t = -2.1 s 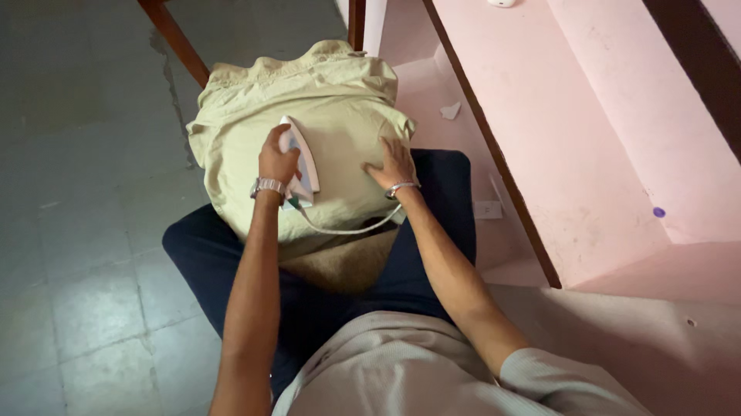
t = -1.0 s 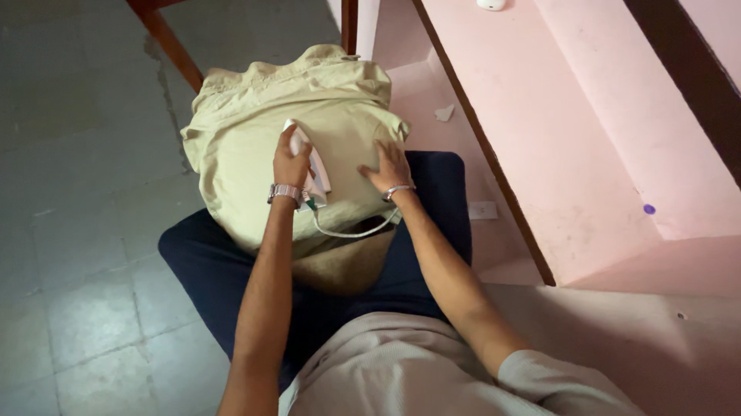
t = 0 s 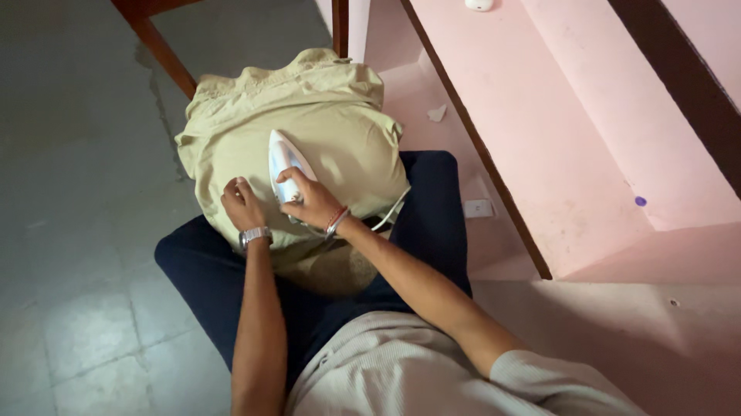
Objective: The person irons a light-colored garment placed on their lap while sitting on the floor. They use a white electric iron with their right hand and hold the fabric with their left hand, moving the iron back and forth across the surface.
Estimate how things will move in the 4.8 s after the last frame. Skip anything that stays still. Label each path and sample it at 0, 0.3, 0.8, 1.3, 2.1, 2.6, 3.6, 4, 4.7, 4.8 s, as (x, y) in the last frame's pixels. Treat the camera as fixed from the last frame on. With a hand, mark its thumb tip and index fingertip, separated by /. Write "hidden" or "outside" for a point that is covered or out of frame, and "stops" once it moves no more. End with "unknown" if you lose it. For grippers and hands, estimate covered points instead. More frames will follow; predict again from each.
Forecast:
white and blue electric iron: (291, 173) (295, 183) (361, 154) (329, 163) (354, 176) (389, 157) (273, 186) (297, 162) (394, 150) (392, 154)
left hand: (239, 172)/(234, 173) (251, 176)/(228, 174) (268, 179)/(235, 171) (262, 179)/(237, 171) (262, 179)/(236, 170) (263, 181)/(237, 172) (254, 186)/(237, 173) stops
right hand: (284, 205)/(281, 179) (303, 197)/(303, 156) (369, 162)/(372, 147) (324, 162)/(339, 145) (360, 174)/(368, 160) (396, 148)/(396, 150) (263, 180)/(279, 162) (284, 143)/(303, 141) (398, 121)/(402, 141) (397, 126)/(401, 146)

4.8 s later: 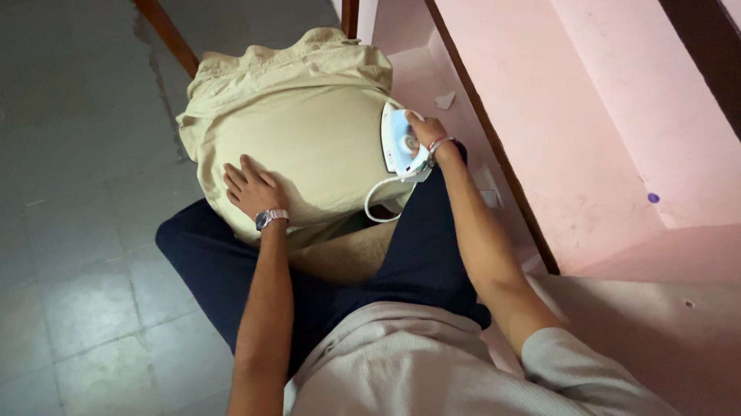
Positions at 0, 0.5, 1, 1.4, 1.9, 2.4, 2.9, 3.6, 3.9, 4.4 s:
white and blue electric iron: (401, 141) (388, 138) (383, 137) (334, 165) (331, 138) (341, 185) (313, 133) (334, 175) (337, 177) (328, 137)
right hand: (407, 113)/(410, 134) (390, 112)/(397, 121) (381, 113)/(392, 120) (328, 157)/(345, 147) (321, 122)/(341, 118) (336, 180)/(352, 168) (302, 115)/(325, 109) (329, 168)/(347, 157) (333, 170)/(351, 159) (318, 120)/(340, 116)

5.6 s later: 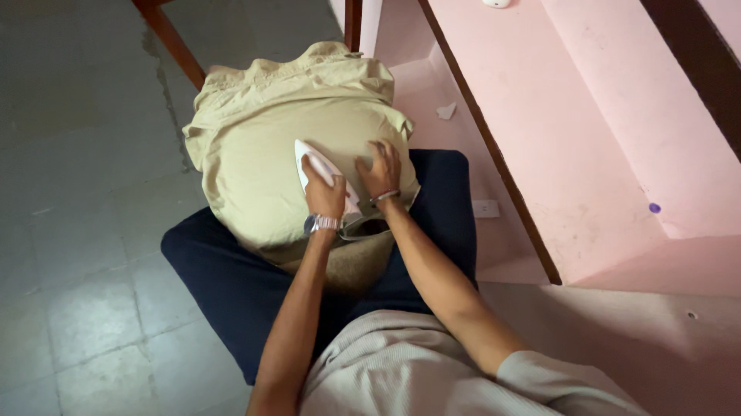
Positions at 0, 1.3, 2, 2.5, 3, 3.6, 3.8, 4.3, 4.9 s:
white and blue electric iron: (325, 179) (316, 177) (290, 162) (299, 186) (292, 171) (300, 199) (291, 180) (294, 188) (273, 174)
left hand: (336, 175)/(302, 156) (318, 179)/(293, 153) (278, 147)/(271, 127) (290, 171)/(283, 151) (289, 146)/(272, 134) (295, 187)/(280, 168) (280, 161)/(270, 145) (286, 174)/(272, 156) (260, 156)/(250, 138)
right hand: (357, 159)/(367, 143) (361, 172)/(367, 148) (341, 155)/(348, 130) stops

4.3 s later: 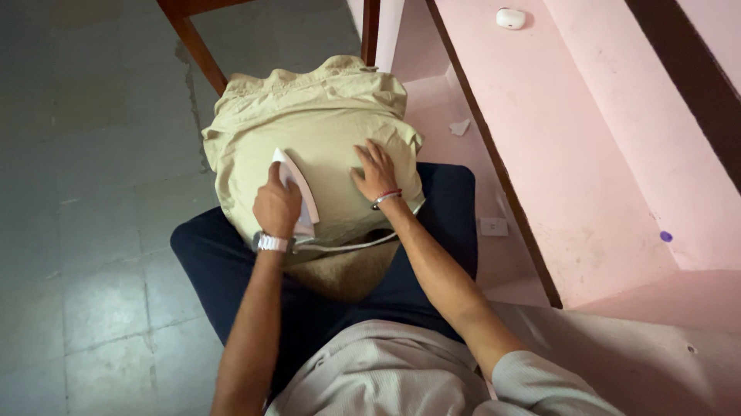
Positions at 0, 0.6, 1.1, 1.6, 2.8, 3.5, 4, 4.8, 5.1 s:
white and blue electric iron: (295, 194) (277, 180) (284, 217) (252, 178) (256, 190) (277, 197) (290, 190) (300, 175) (306, 181)
left hand: (289, 181)/(277, 162) (266, 162)/(258, 144) (281, 206)/(265, 187) (236, 159)/(227, 143) (247, 171)/(232, 157) (272, 178)/(258, 162) (288, 175)/(273, 157) (299, 153)/(285, 138) (307, 162)/(290, 146)

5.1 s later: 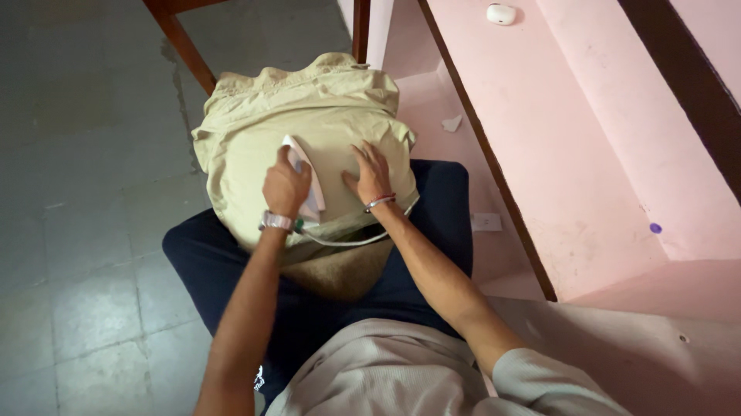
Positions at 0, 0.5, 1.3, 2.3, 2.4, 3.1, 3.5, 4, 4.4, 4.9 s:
white and blue electric iron: (303, 180) (323, 193) (332, 174) (402, 159) (409, 161) (338, 175) (315, 171) (389, 142) (399, 159) (354, 145)
left hand: (304, 161)/(286, 145) (330, 174)/(313, 160) (326, 167)/(329, 153) (292, 176)/(267, 160) (292, 176)/(267, 161) (289, 176)/(266, 162) stops
right hand: (345, 172)/(353, 145) (343, 169)/(345, 152) (333, 187)/(341, 152) (409, 141)/(418, 124) (417, 141)/(424, 125) (333, 167)/(336, 144) (310, 160)/(311, 139) (391, 121)/(399, 107) (403, 142)/(411, 130) (348, 124)/(357, 109)

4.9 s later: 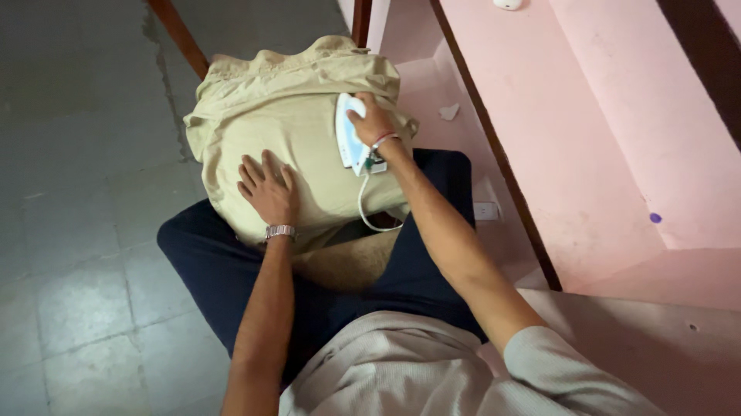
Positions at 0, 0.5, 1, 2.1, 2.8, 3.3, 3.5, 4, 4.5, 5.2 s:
white and blue electric iron: (353, 133) (276, 158) (334, 136) (353, 159) (343, 164) (320, 152) (287, 155) (256, 181) (259, 182) (273, 204)
left hand: (283, 167)/(263, 152) (260, 169)/(249, 160) (275, 169)/(251, 160) (271, 167)/(249, 159) (362, 168)/(344, 166) (326, 146)/(320, 147) (286, 145)/(285, 146) (247, 172)/(253, 179) (249, 169)/(256, 175) (270, 200)/(276, 206)
right hand: (347, 111)/(357, 95) (265, 150)/(265, 126) (331, 119)/(336, 98) (349, 147)/(356, 126) (363, 155)/(376, 132) (354, 151)/(371, 127) stops

